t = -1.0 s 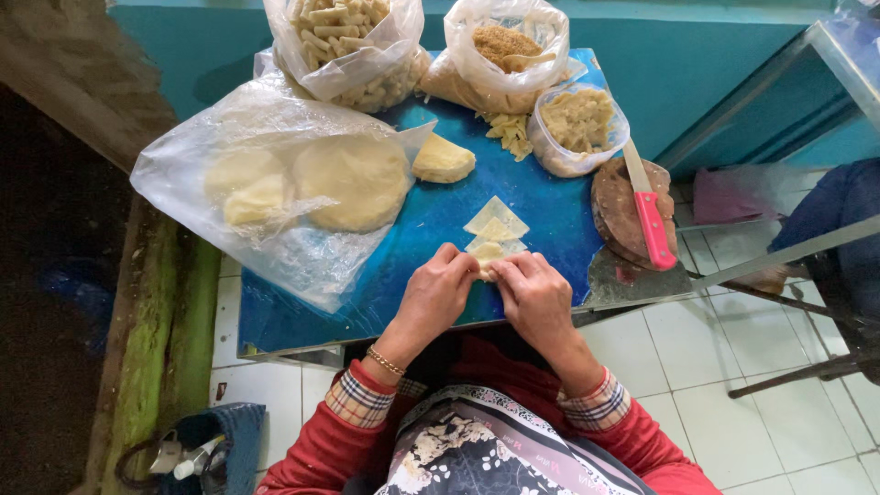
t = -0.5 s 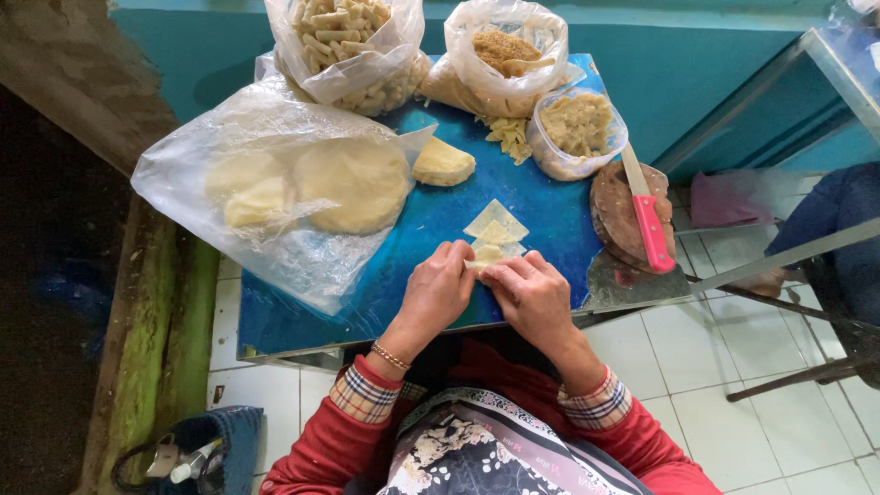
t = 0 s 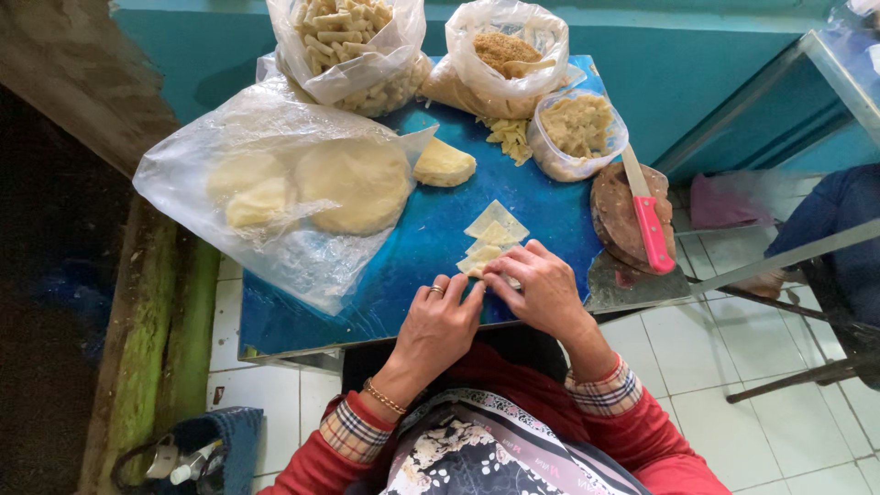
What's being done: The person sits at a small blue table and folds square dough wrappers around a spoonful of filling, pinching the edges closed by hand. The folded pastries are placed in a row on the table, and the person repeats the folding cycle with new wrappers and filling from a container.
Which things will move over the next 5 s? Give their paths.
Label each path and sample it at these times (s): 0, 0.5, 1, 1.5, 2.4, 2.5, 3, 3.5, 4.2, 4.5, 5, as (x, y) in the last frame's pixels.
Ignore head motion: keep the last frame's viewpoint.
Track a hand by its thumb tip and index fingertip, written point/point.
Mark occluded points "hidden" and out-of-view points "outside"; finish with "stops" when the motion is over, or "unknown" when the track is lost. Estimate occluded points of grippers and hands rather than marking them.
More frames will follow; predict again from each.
square dough wrapper: (480, 264) (482, 263) (486, 267) (496, 269) (510, 278) (509, 279) (498, 274) stops
small pale spoon: (529, 66) (529, 66) (529, 66) (529, 66) (538, 73) (536, 77) (538, 95) (502, 262) (503, 265) (508, 268) (518, 264)
left hand: (476, 308)/(476, 286) (477, 306)/(479, 282) (475, 311)/(479, 286) (486, 305)/(487, 285) (507, 322)/(500, 294) (504, 321)/(498, 295) (481, 299)/(480, 279) (481, 295)/(493, 265) (492, 300)/(500, 270) (494, 299)/(497, 272) (486, 296)/(491, 276)
right hand: (488, 282)/(492, 274) (487, 262)/(493, 256) (495, 256)/(496, 250) (497, 264)/(502, 256) (539, 69)/(559, 65) (540, 71)/(550, 69) (561, 99)/(553, 108) (516, 266)/(519, 260) (521, 272)/(522, 264) (528, 275)/(527, 266) (535, 271)/(535, 264)

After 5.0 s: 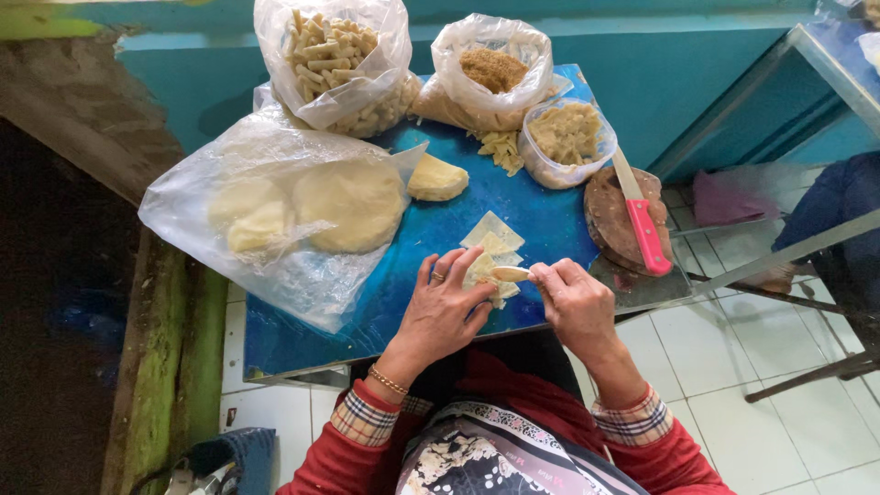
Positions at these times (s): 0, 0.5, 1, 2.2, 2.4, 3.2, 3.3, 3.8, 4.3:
small pale spoon: (514, 274) (556, 133) (505, 70) stops
left hand: (486, 306)/(490, 286) (478, 305)/(478, 294) (473, 290)/(466, 288) (467, 293)/(460, 284) (470, 299)/(465, 291) (477, 303)/(485, 288) (477, 304)/(485, 289) (482, 306)/(487, 294) (460, 295)/(456, 284)
right hand: (534, 279)/(533, 272) (583, 139)/(584, 137) (526, 117)/(525, 113) (505, 309)/(508, 302) (507, 315)/(508, 310) (496, 281)/(502, 278) (498, 278)/(501, 274) (510, 289)/(517, 284) (496, 302)/(494, 285)

